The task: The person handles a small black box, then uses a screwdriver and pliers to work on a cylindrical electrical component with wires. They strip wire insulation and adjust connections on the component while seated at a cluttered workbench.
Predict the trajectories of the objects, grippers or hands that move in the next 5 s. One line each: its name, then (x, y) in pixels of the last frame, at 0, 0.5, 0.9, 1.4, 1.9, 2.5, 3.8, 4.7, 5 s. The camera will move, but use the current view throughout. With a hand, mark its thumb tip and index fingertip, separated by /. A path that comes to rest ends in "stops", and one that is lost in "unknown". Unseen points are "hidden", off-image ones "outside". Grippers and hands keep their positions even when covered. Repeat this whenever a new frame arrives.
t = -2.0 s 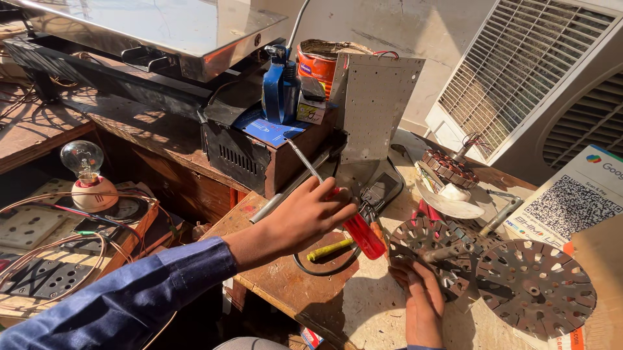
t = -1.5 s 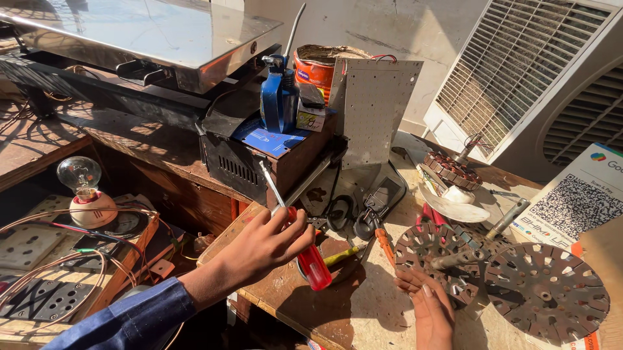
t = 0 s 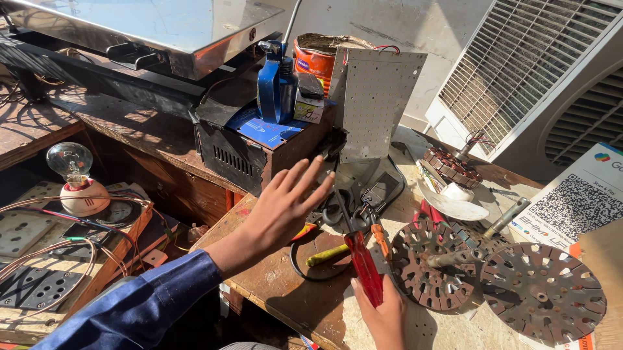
red-handled screwdriver: (358, 251) (362, 236) (374, 236) (376, 237) (376, 238) (365, 246) (321, 266) (323, 262) (324, 258)
left hand: (301, 209)/(327, 176) (279, 170)/(281, 141) (282, 172)/(288, 143) (278, 182)/(289, 160) (306, 204)/(322, 179) (346, 281)/(395, 256) (342, 289)/(338, 276) (333, 294)/(336, 277) (337, 308)/(338, 263)
right hand: (357, 286)/(367, 285) (357, 265)/(368, 266) (365, 264)/(372, 264) (369, 263)/(374, 264) (369, 262)/(373, 266) (377, 281)/(377, 265) (412, 271)/(394, 255) (362, 265)/(356, 239) (348, 269)/(345, 240)

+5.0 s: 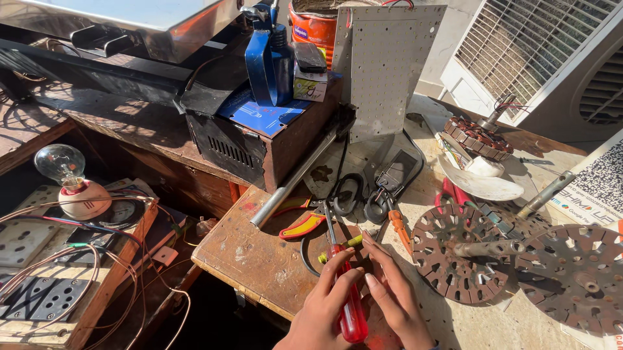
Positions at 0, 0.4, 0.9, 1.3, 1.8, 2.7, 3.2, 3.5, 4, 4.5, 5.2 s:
red-handled screwdriver: (343, 266) (343, 266) (337, 270) (314, 229) (315, 217) (334, 250) (314, 259) (320, 251) (402, 307) (386, 317) (376, 334)
red and yellow wire-stripper pliers: (308, 216) (308, 216) (308, 216) (308, 216) (305, 221) (301, 230) (272, 261) (310, 263) (372, 267) (390, 271) (393, 271)
left hand: (362, 322)/(360, 272) (358, 338)/(360, 270) (358, 316)/(357, 269) (316, 269)/(330, 246) (314, 245)/(328, 226) (327, 282)/(345, 269) (311, 304)/(333, 289) (325, 294)/(340, 277) outside/(407, 345) outside/(402, 331) (418, 349)/(389, 291)
right hand: (371, 278)/(365, 243) (370, 279)/(360, 249) (369, 280)/(361, 255) (367, 281)/(367, 261) (376, 284)/(354, 261) (392, 278)/(369, 257) (401, 281)/(376, 252) (400, 281)/(376, 254) (412, 274)/(402, 266) (442, 273)/(418, 250) (440, 276)/(415, 248)

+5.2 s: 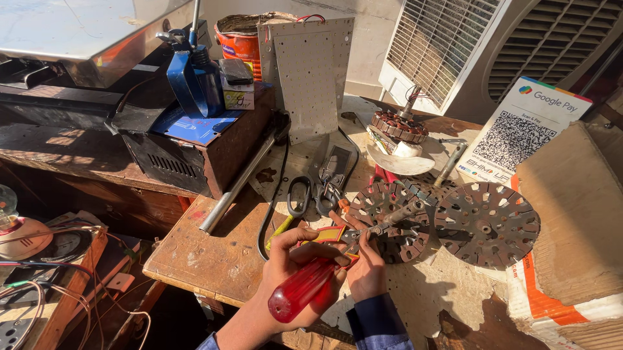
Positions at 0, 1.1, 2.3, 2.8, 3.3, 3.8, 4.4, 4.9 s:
red-handled screwdriver: (313, 277) (296, 242) (248, 204) stops
red and yellow wire-stripper pliers: (341, 243) (342, 247) (334, 243) (330, 241) (325, 233) (329, 238) (317, 248) (303, 258)
small cylindrical motor with yellow wires: hidden hidden hidden hidden hidden hidden (286, 177) (335, 199)
left hand: (339, 275)/(312, 236) (323, 239)/(296, 202) (142, 249)/(128, 227) (169, 265)/(173, 240) (185, 228)/(185, 231) (129, 226)/(120, 205) (259, 217)/(281, 191) (319, 221)/(326, 195)
right hand: (366, 231)/(347, 215) (368, 227)/(348, 215) (366, 222)/(347, 211) (359, 225)/(344, 213) (352, 220)/(335, 210) (353, 222)/(341, 210) (352, 235)/(354, 215) (335, 241)/(337, 244)

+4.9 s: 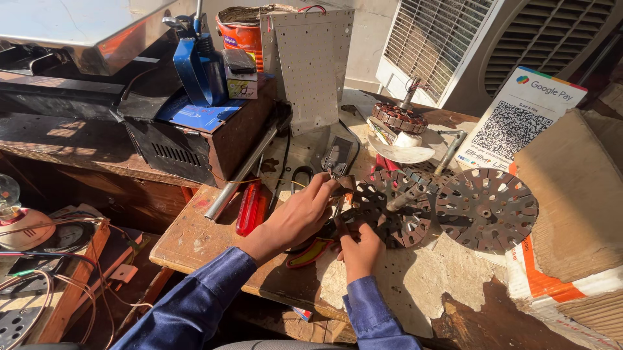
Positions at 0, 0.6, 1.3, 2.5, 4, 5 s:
red and yellow wire-stripper pliers: (313, 249) (313, 249) (313, 249) (313, 249) (329, 226) (342, 200)
small cylindrical motor with yellow wires: (344, 185) (348, 195) (342, 196) (348, 150) (350, 170) (350, 170)
left hand: (328, 206)/(334, 180) (330, 220)/(345, 193) (341, 214)/(342, 174) (356, 168)/(339, 128) (335, 243)/(315, 216) (337, 198)/(330, 193)
right hand: (342, 228)/(343, 231) (342, 220)/(340, 212) (342, 220)/(341, 212) (358, 225)/(365, 206) (362, 219)/(362, 200) (363, 214)/(353, 211)

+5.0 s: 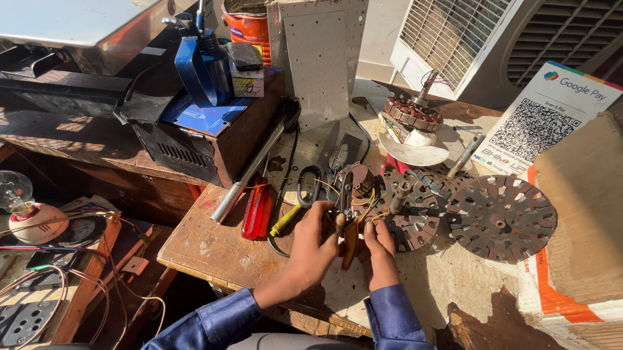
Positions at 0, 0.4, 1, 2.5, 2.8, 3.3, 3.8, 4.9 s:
red and yellow wire-stripper pliers: (346, 222) (369, 229) (366, 227) (327, 211) (318, 214) (334, 219) (341, 233) (340, 235)
left hand: (341, 216)/(334, 211) (358, 206)/(351, 213) (345, 199)/(338, 214) (332, 225)/(340, 188) (328, 217)/(331, 199) (331, 236)/(339, 204) (329, 247)/(332, 223) (334, 242)/(334, 221)
right hand: (369, 224)/(359, 220) (377, 228)/(361, 223) (382, 230)/(373, 229) (370, 233)/(369, 226) (370, 233)/(368, 226) (372, 234)/(370, 229) (379, 232)/(377, 228) (372, 235)/(371, 228)

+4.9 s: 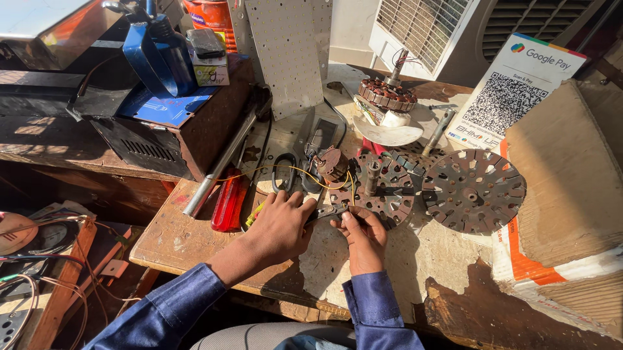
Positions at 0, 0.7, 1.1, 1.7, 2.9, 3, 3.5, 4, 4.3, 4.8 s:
red and yellow wire-stripper pliers: (313, 217) (311, 216) (309, 217) (297, 218) (298, 214) (298, 214) (290, 213) stops
left hand: (310, 225)/(310, 204) (312, 229)/(310, 206) (311, 230)/(305, 209) (302, 240)/(286, 194) (301, 237)/(286, 193) (299, 233)/(284, 192) (285, 228)/(280, 189) (277, 227)/(272, 194) (277, 227)/(272, 202) (273, 226)/(273, 195)
right hand: (348, 215)/(348, 209) (346, 213)/(346, 206) (345, 212)/(343, 202) (343, 215)/(340, 205) (342, 212)/(341, 204) (342, 210)/(339, 204) (338, 217)/(337, 209) (333, 223)/(337, 219) (334, 224)/(339, 219) (334, 231)/(339, 224)

